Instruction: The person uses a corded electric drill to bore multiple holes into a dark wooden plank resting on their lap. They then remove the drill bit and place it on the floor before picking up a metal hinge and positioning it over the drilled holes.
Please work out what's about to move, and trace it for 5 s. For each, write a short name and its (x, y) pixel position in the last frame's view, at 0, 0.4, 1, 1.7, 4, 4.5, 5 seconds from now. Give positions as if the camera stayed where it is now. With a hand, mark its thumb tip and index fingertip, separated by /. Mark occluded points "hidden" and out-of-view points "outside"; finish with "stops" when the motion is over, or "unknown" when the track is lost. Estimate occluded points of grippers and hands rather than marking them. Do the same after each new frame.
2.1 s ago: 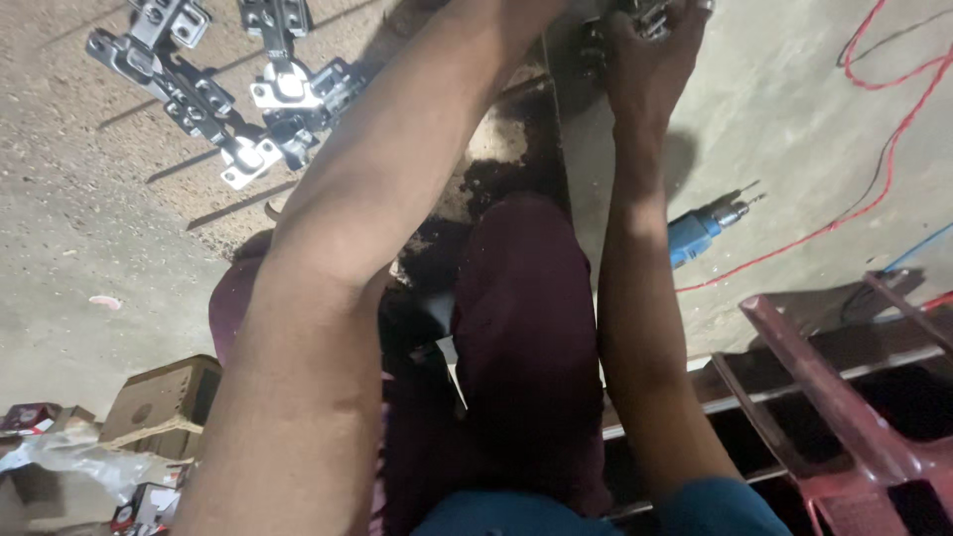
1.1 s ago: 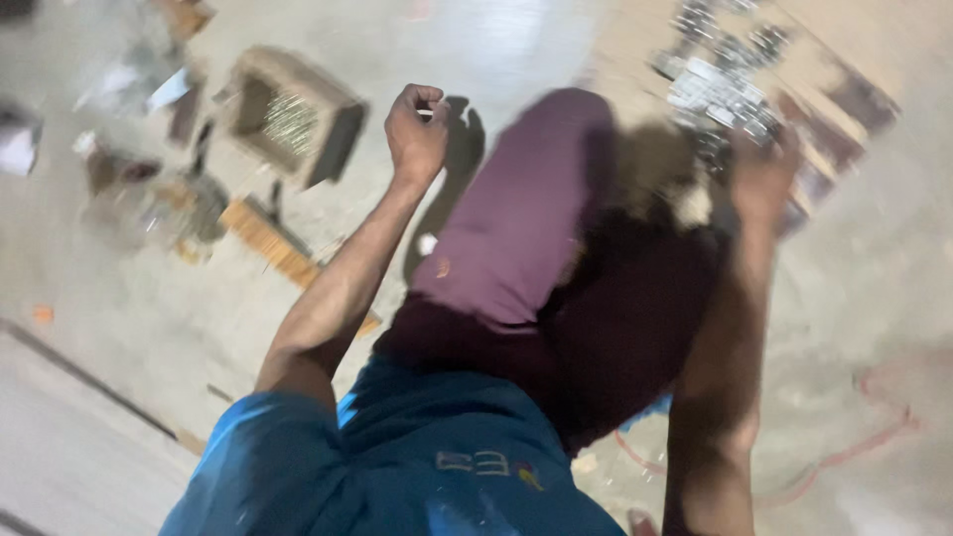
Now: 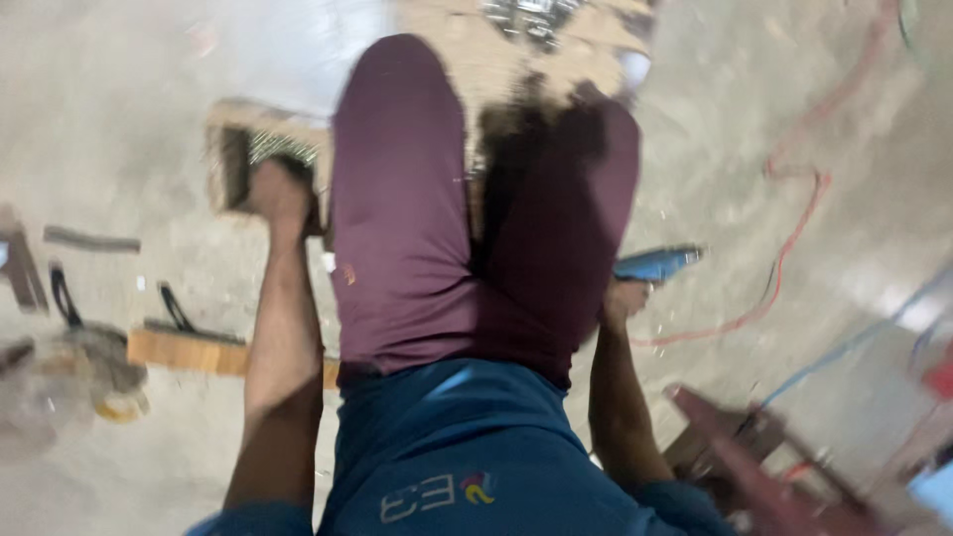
blue corded electric drill: (652, 266) (658, 260) (652, 224) (624, 171) (623, 263) (640, 268) (641, 279)
wooden box of screws: (271, 164) (294, 140) stops
handful of screws: hidden hidden (283, 143) (488, 86) hidden hidden hidden
left hand: (300, 167)/(292, 167) (309, 159)/(290, 159) (297, 145)/(308, 148) (499, 60)/(496, 52) unknown
right hand: (613, 281)/(659, 287) (636, 269)/(691, 272) (665, 271)/(692, 237) (651, 205)/(661, 197) (655, 252)/(677, 232) (668, 251)/(681, 234) (671, 245)/(671, 228)

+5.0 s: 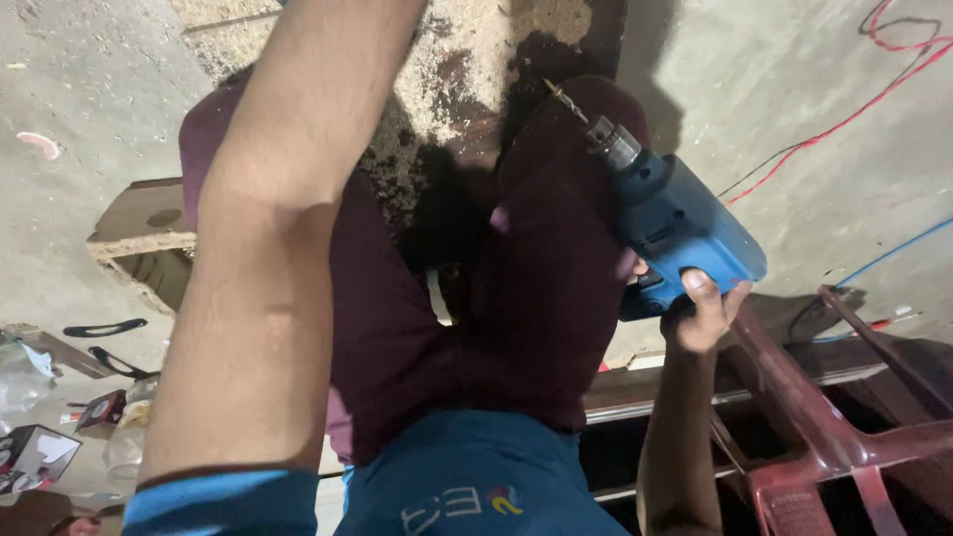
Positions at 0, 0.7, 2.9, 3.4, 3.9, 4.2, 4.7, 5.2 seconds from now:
blue corded electric drill: (682, 223) (690, 206) (587, 131) (613, 116) (575, 105) (592, 103) (584, 132) (576, 124)
left hand: outside/(472, 13) (525, 4)/(523, 41) unknown
right hand: (691, 280)/(691, 243) (697, 259)/(714, 213) (586, 167)/(640, 123) (731, 105)/(678, 142) (615, 111)/(609, 106) (595, 149)/(622, 106) (574, 183)/(624, 141) (557, 181)/(634, 127)

